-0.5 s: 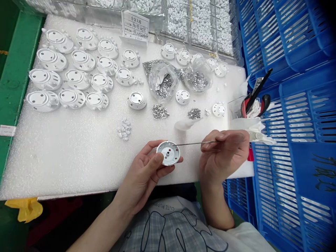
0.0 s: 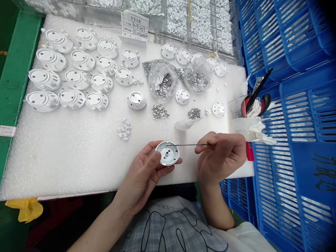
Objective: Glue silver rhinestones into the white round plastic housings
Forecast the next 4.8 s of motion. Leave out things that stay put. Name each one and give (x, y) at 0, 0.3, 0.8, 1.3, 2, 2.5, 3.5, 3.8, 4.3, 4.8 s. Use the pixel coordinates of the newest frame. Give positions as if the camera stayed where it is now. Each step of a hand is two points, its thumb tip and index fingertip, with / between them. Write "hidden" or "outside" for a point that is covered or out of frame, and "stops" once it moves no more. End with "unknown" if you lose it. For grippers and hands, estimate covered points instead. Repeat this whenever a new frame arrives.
white oval housing: (167, 153) (167, 153) (167, 152) (168, 152) (181, 161) (182, 161) (180, 166) stops
thin metal rod: (195, 145) (201, 145) (332, 158) (276, 139) stops
left hand: (166, 146)/(167, 146) (167, 146)/(167, 146) (168, 143)/(167, 144) (171, 145)/(168, 145) (183, 168)/(187, 154) (181, 168)/(179, 160) (176, 165)/(175, 167) (176, 166)/(176, 168) (176, 161)/(175, 163) (180, 169)/(174, 164)
right hand: (228, 137)/(210, 147) (242, 137)/(221, 147) outside outside/(322, 143) (187, 156)/(185, 156) (187, 157)/(186, 157) (185, 161)/(182, 161) stops

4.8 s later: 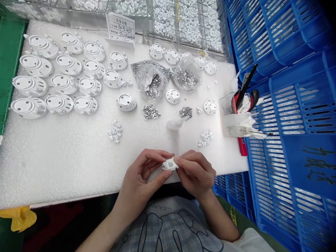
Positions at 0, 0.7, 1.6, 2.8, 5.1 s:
white oval housing: (170, 165) (170, 164) (170, 164) (92, 158) (94, 158)
white oval housing: (29, 107) (29, 107) (29, 107) (29, 107) outside
left hand: (171, 169)/(165, 164) (171, 169)/(166, 165) (171, 168)/(167, 165) (103, 161)/(95, 144) outside
right hand: (177, 160)/(170, 161) (178, 159)/(171, 161) (177, 159)/(171, 162) (177, 161)/(169, 162) (182, 153)/(181, 151)

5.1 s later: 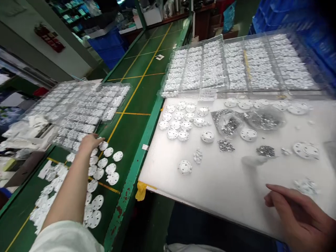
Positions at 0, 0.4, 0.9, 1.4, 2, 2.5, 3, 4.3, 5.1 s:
white oval housing: (185, 167) (185, 167) (161, 137) (162, 133) stops
white oval housing: (208, 136) (208, 136) (208, 136) (208, 136) (208, 136) (205, 133) (208, 143) (239, 191) (235, 183)
left hand: (110, 132)/(106, 130) (189, 172)/(188, 158) (163, 139)/(161, 132) (184, 151)/(180, 134) (232, 185)/(244, 188) (231, 186)/(243, 191) (230, 187)/(242, 191) (234, 188)/(243, 184) (231, 179)/(240, 177)
right hand: (268, 192)/(266, 189) (272, 194)/(268, 190) (272, 195)/(268, 190) (276, 193)/(271, 189) (280, 129)/(270, 131) (213, 140)/(202, 138) (217, 149)/(204, 143) (252, 193)/(247, 189) (273, 157)/(266, 157)

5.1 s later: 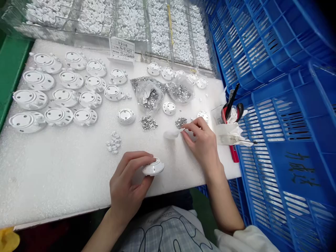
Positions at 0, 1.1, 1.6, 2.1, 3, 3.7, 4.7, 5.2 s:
tiny silver rhinestone: (183, 127) (168, 161) (167, 162) (164, 163) (167, 165) (171, 162) (162, 168) (161, 169)
right hand: (184, 130)/(180, 130) (172, 163)/(170, 164) (169, 162)/(166, 163) (168, 162)/(165, 165) (169, 164)/(168, 169) (175, 162)/(172, 164) (161, 167)/(162, 171) (162, 169)/(162, 174)

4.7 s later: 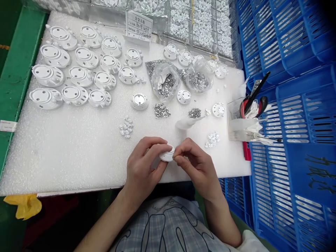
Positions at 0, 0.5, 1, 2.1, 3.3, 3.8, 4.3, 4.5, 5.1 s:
white oval housing: (167, 154) (166, 155) (170, 159) (178, 163) (181, 172) (166, 158) (166, 154) stops
translucent glue bottle: (185, 124) (185, 124) (185, 124) (185, 124) (185, 124) (191, 124) (226, 127) (222, 141) (209, 150)
left hand: (162, 151)/(171, 151) (160, 152)/(171, 151) (167, 156)/(176, 157) (178, 165)/(185, 160) (179, 179)/(191, 166) (170, 163)/(163, 153) (171, 154)/(166, 151) (175, 153)/(167, 150) (176, 155)/(166, 151)
right hand: (173, 155)/(173, 159) (173, 157)/(172, 161) (171, 167)/(178, 159) (180, 157)/(181, 157) (177, 165)/(181, 165) (189, 125)/(191, 121) (244, 114)/(220, 132) (224, 132)/(216, 149) (197, 142)/(205, 158)

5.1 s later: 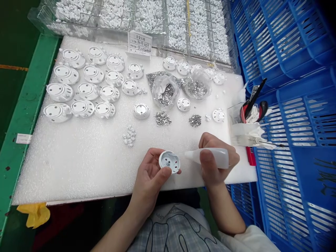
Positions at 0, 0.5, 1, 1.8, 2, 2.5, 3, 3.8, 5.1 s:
thin metal rod: (271, 145) (271, 145) (271, 145) (271, 145) (271, 145) (273, 143) (266, 151) (209, 149) (272, 147)
translucent glue bottle: (210, 157) (210, 158) (210, 158) (185, 134) stops
right hand: (197, 151)/(206, 166) (197, 151)/(207, 166) (198, 151)/(207, 166) (178, 135)/(178, 130) (181, 141)/(196, 121) (271, 139)/(268, 144) outside/(311, 162) (245, 139)/(230, 151) (292, 152)/(291, 144)

